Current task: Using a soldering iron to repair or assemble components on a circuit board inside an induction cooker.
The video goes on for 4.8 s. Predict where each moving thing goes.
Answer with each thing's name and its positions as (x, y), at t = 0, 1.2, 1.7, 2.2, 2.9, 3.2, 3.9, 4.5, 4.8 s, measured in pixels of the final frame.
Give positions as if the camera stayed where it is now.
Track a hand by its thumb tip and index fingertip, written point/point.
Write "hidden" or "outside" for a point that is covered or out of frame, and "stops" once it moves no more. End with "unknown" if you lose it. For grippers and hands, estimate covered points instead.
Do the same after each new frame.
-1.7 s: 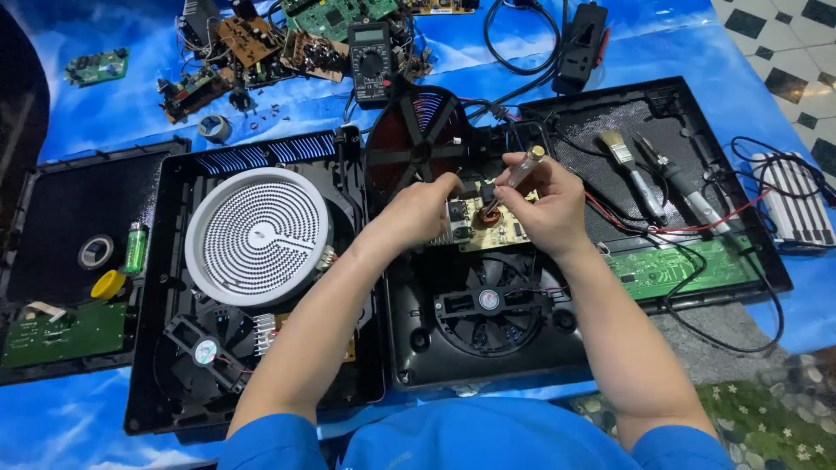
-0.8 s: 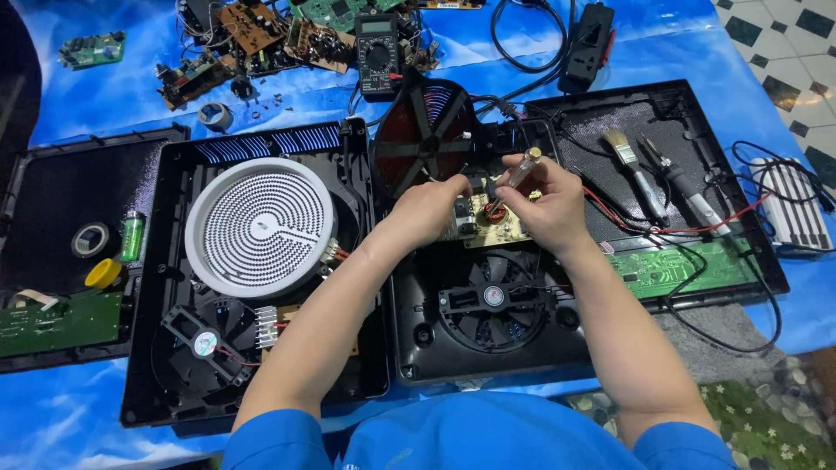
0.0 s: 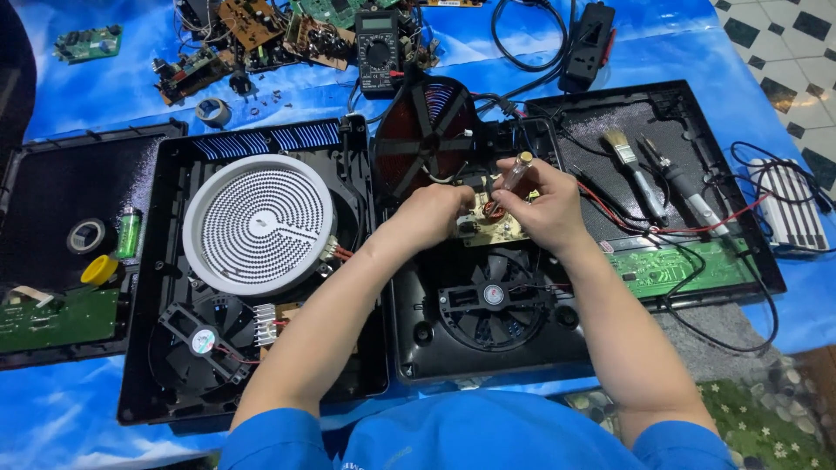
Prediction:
clear-handled tester screwdriver: (512, 179) (542, 162) (543, 175) (524, 191) (546, 178) (553, 171) (556, 161) (575, 156) (561, 166)
left hand: (451, 220)/(467, 208) (458, 195)/(465, 191) (457, 202)/(465, 196) (460, 204)/(467, 198) stops
right hand: (494, 191)/(500, 163) (518, 171)/(527, 167) (516, 175)/(516, 171) (509, 187)/(508, 186) (526, 184)/(521, 180) (532, 175)/(530, 169) (529, 162)/(537, 168) (552, 156)/(558, 159) (539, 168)/(541, 165)

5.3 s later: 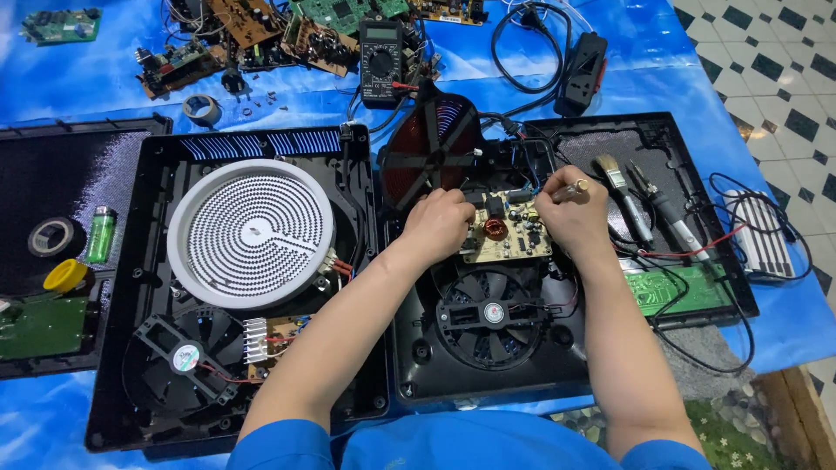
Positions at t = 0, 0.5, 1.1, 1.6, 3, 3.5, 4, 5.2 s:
clear-handled tester screwdriver: (562, 195) (564, 186) (561, 186) (539, 202) (519, 214) (555, 199) (559, 228) (551, 237)
left hand: (462, 220)/(468, 218) (463, 221)/(468, 217) (461, 221)/(467, 220) (468, 233)/(472, 201) (480, 257)/(485, 192) (481, 256)/(484, 192) (481, 256)/(484, 193) (480, 256)/(481, 206)
right hand: (546, 200)/(545, 195) (544, 192)/(543, 191) (539, 192)/(540, 191) (509, 200)/(510, 194) (497, 213)/(496, 208) (525, 193)/(523, 188) (527, 230)/(532, 226) (522, 239)/(525, 238)

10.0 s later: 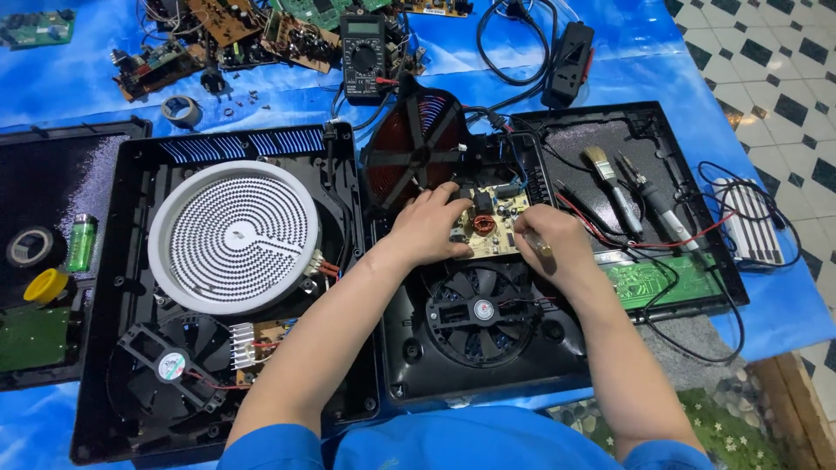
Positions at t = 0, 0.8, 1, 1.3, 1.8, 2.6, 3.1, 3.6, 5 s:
clear-handled tester screwdriver: (536, 243) (582, 240) (584, 261) (581, 270) (584, 268) (582, 254) (560, 215) (568, 209) (609, 193)
right hand: (516, 230)/(517, 233) (540, 235)/(541, 232) (542, 246)/(546, 248) (541, 250)/(546, 258) (543, 246)/(546, 256) (540, 238)/(545, 242) (531, 220)/(533, 220) (544, 218)/(543, 212) (565, 192)/(572, 192)

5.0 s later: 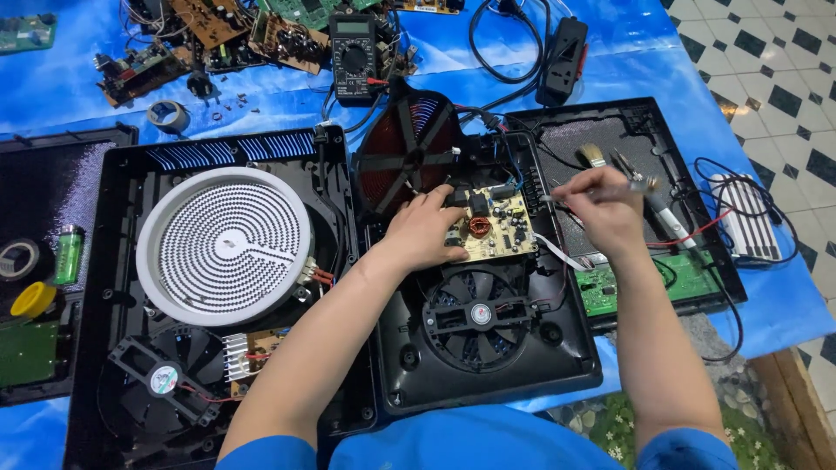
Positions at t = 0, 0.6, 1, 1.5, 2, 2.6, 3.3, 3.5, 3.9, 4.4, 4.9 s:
clear-handled tester screwdriver: (606, 193) (637, 190) (572, 203) (568, 201) (611, 180) (598, 198) (568, 222) (561, 215) (574, 206) (572, 204) (561, 190)
right hand: (561, 193)/(569, 193) (665, 164)/(633, 156) (541, 213)/(554, 200) (568, 219)/(569, 212) (584, 195)/(586, 196) (547, 201)/(563, 202) (537, 214)/(540, 220) (532, 211)/(536, 213) (533, 205)/(547, 198) (534, 205)/(542, 203) (523, 201)/(529, 196)

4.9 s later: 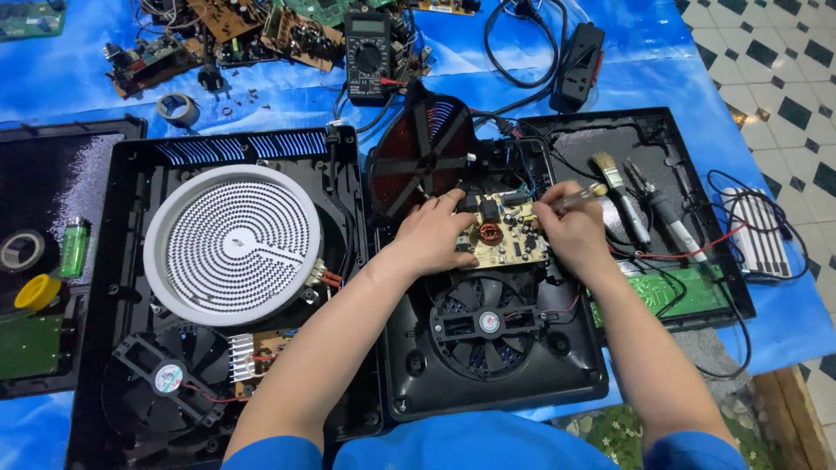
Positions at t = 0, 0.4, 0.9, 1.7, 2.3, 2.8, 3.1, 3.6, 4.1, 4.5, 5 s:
clear-handled tester screwdriver: (571, 200) (571, 205) (559, 155) (557, 184) (565, 189) (564, 194) (570, 196) (570, 196) (566, 197) (565, 201) (570, 197)
right hand: (532, 208)/(539, 204) (530, 221)/(533, 204) (540, 197)/(547, 172) (538, 195)/(542, 188) (534, 190)/(546, 191) (530, 196)/(538, 198) (532, 196)/(539, 197) (535, 197)/(541, 197) (532, 197)/(537, 196) (525, 202)/(530, 201) (528, 200)/(541, 194)

